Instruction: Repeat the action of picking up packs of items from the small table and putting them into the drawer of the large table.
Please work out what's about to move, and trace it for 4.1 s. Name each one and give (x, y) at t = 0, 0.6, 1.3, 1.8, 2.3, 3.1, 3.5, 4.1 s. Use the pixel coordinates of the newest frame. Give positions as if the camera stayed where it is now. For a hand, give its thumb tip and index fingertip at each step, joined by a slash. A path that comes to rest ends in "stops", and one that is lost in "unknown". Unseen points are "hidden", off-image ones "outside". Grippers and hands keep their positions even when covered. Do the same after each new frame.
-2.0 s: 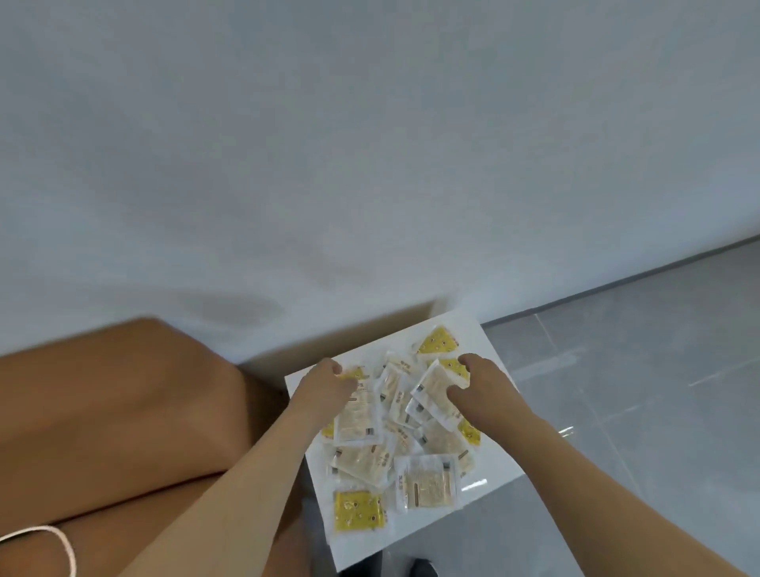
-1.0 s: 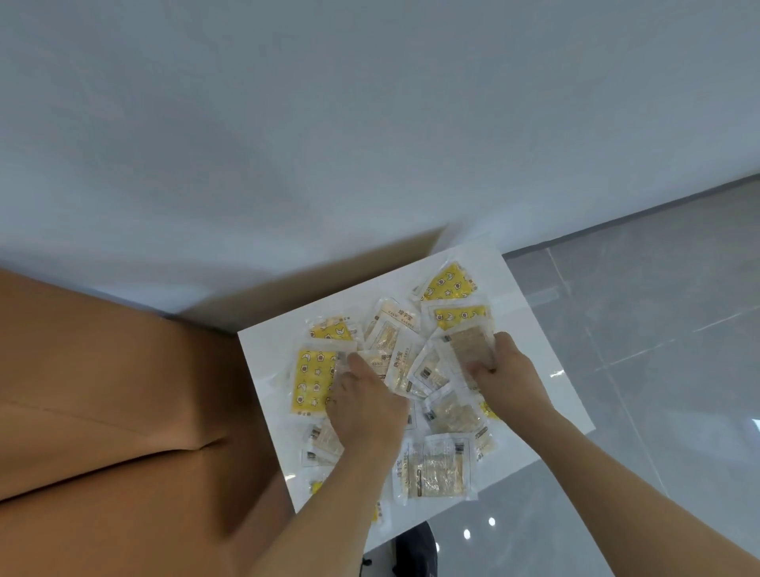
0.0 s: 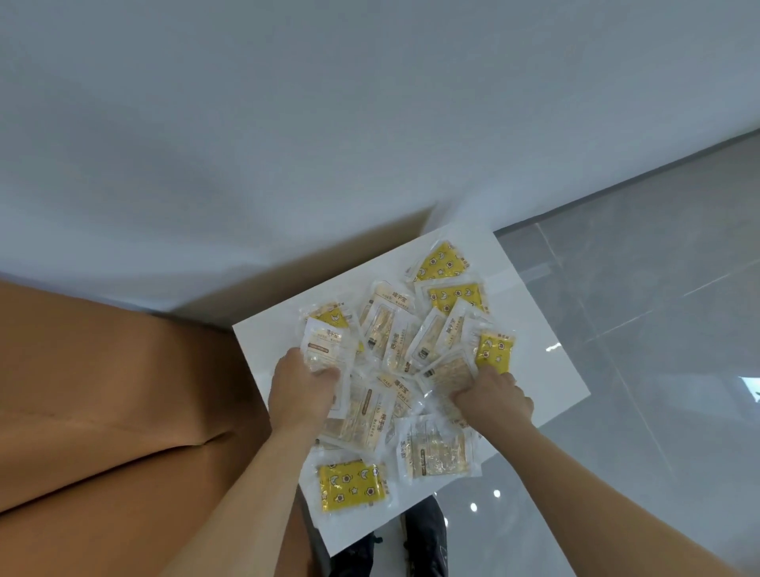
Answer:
bunch of beige snack packs: (328, 360) (339, 341) hidden hidden hidden hidden hidden hidden
bunch of beige snack packs: (450, 381) (469, 355) hidden hidden hidden hidden hidden hidden
left hand: (336, 366)/(319, 356) (344, 349)/(334, 338) unknown
right hand: (465, 390)/(479, 380) (478, 368)/(485, 362) unknown

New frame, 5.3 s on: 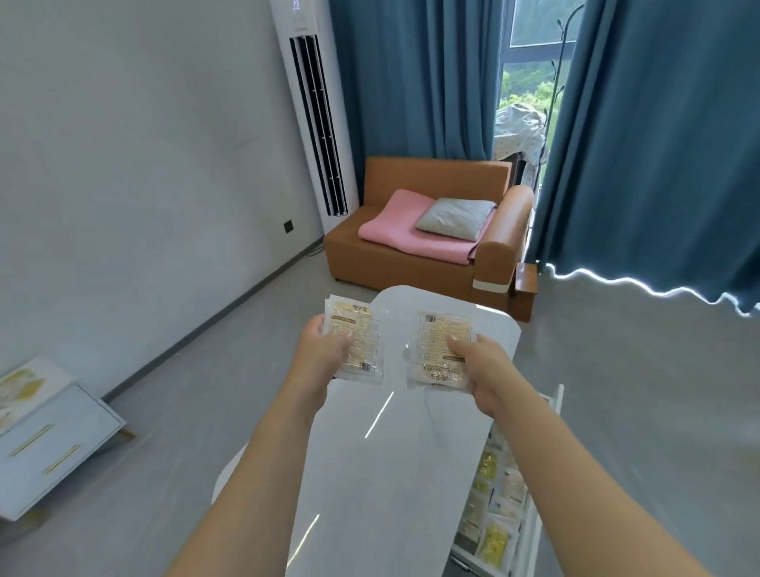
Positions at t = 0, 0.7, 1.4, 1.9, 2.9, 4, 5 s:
bunch of beige snack packs: (354, 338) (514, 376) (506, 486) (503, 506) (650, 498) hidden hidden
bunch of beige snack packs: (442, 351) (558, 371) (521, 454) (523, 453) (665, 452) hidden hidden
left hand: (349, 336)/(349, 320) (492, 376)/(491, 366) (500, 487)/(498, 481) (491, 498)/(483, 490) (496, 299)/(473, 280) outside outside
right hand: (447, 339)/(445, 337) (560, 363)/(556, 358) (524, 452)/(533, 440) (512, 462)/(514, 449) (572, 318)/(561, 281) (42, 361)/(61, 323) outside

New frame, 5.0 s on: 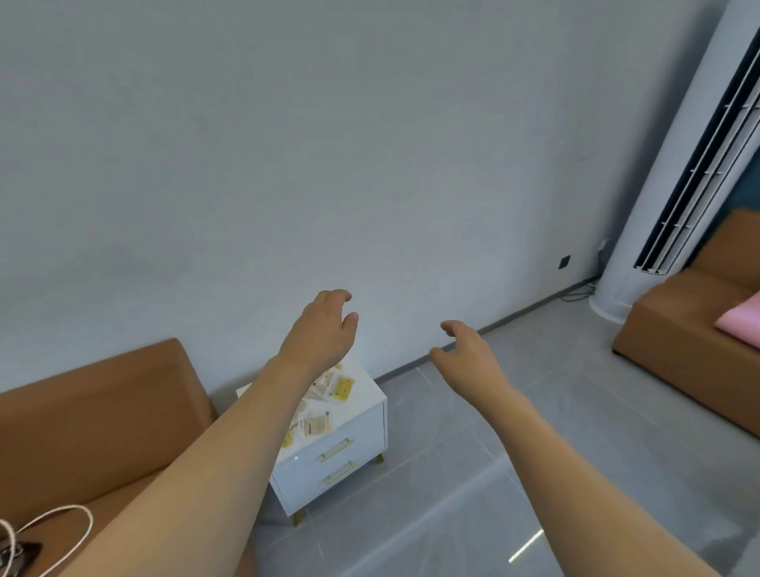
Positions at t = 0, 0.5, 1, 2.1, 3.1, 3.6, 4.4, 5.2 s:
bunch of beige snack packs: hidden (271, 358) (288, 410) (281, 418) (285, 425) (277, 361) (328, 259) (526, 318)
bunch of yellow and beige snack packs: (342, 388) (342, 388) (340, 382) (316, 428) (321, 421) (324, 358) (392, 278) (605, 352)
left hand: (352, 311)/(347, 292) (269, 320)/(265, 312) (282, 404)/(283, 391) (280, 413)/(278, 412) (282, 420)/(277, 410) (275, 353)/(275, 353) (324, 254)/(327, 252) (512, 305)/(515, 301)
right hand: (435, 347)/(444, 319) (330, 319)/(340, 310) (328, 377)/(347, 380) (316, 420)/(319, 417) (323, 415)/(325, 406) (321, 356)/(325, 351) (386, 274)/(393, 271) (614, 349)/(615, 348)

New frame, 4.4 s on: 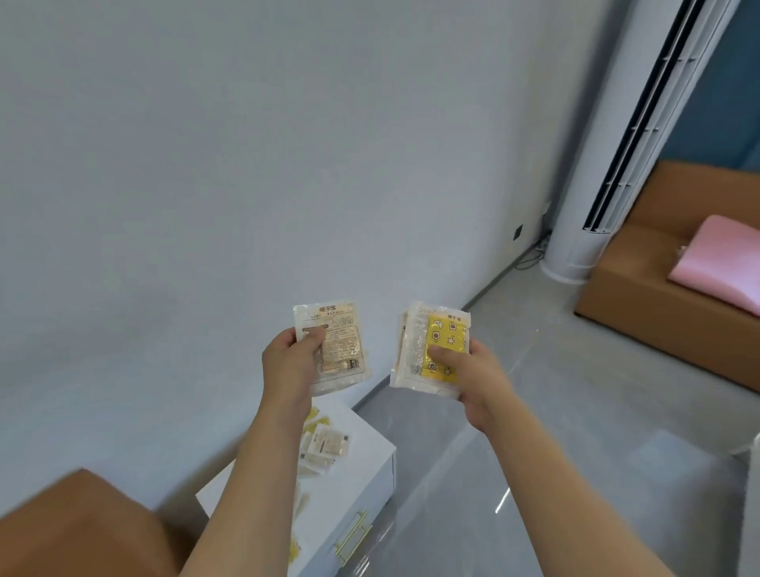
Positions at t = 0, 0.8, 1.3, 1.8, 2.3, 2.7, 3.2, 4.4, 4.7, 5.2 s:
bunch of beige snack packs: (332, 345) outside outside hidden hidden hidden hidden outside outside outside
bunch of yellow and beige snack packs: (432, 349) outside outside hidden hidden hidden hidden outside outside outside
left hand: (321, 333)/(324, 328) (694, 409)/(697, 400) outside outside unknown
right hand: (428, 350)/(434, 340) outside outside outside unknown

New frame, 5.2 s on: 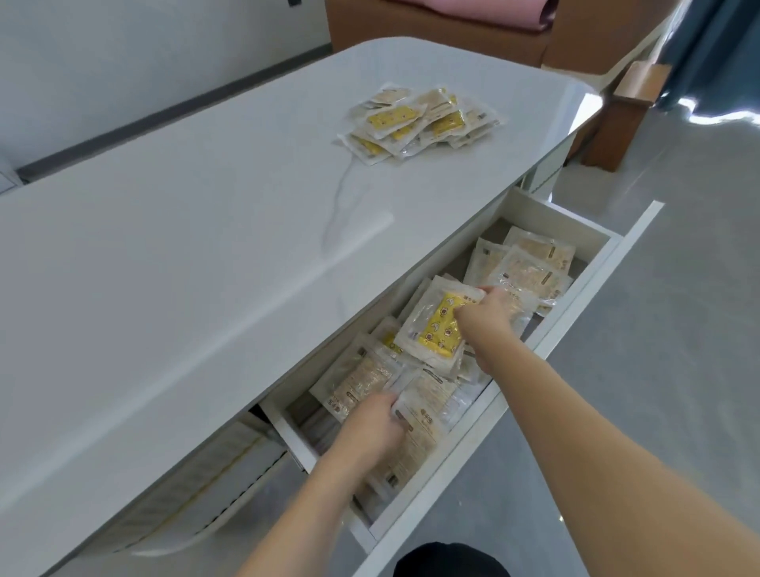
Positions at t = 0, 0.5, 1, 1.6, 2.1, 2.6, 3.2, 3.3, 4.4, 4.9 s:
bunch of beige snack packs: (410, 438) (375, 442) (375, 442) (375, 442) hidden hidden hidden hidden hidden hidden
left hand: (404, 417)/(411, 412) (401, 345)/(402, 349) unknown
right hand: (464, 317)/(480, 288) (460, 308)/(469, 276) unknown

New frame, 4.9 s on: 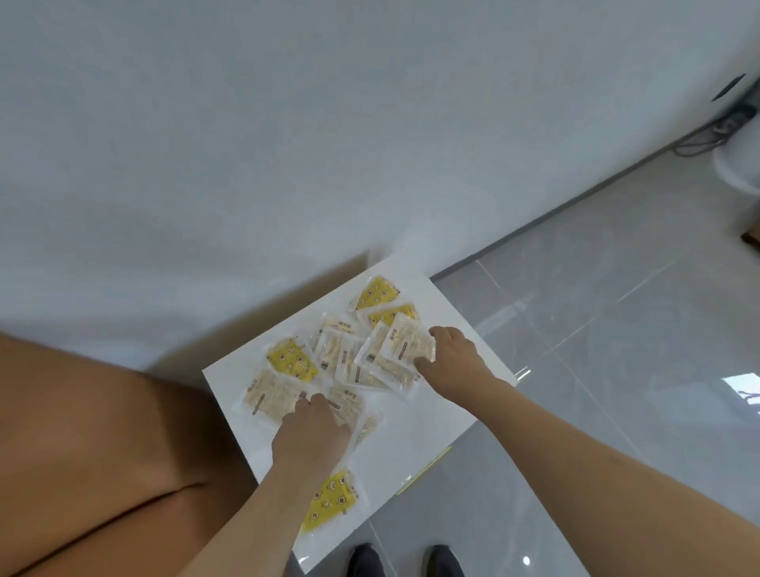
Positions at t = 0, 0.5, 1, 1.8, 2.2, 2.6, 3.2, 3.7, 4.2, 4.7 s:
bunch of beige snack packs: (344, 410) (345, 412) (344, 413) (356, 424) (350, 415) (319, 359) hidden hidden hidden hidden
bunch of beige snack packs: (401, 349) (397, 351) (421, 351) (385, 357) (387, 357) (432, 325) hidden hidden hidden hidden
left hand: (339, 422)/(323, 409) (361, 421)/(322, 399) (350, 440)/(319, 412) (361, 437)/(331, 402) (342, 420)/(340, 403) (325, 356)/(320, 345) unknown
right hand: (420, 355)/(432, 329) (401, 350)/(426, 327) (422, 348)/(430, 344) (394, 370)/(400, 351) (400, 368)/(401, 352) (423, 329)/(421, 307) unknown

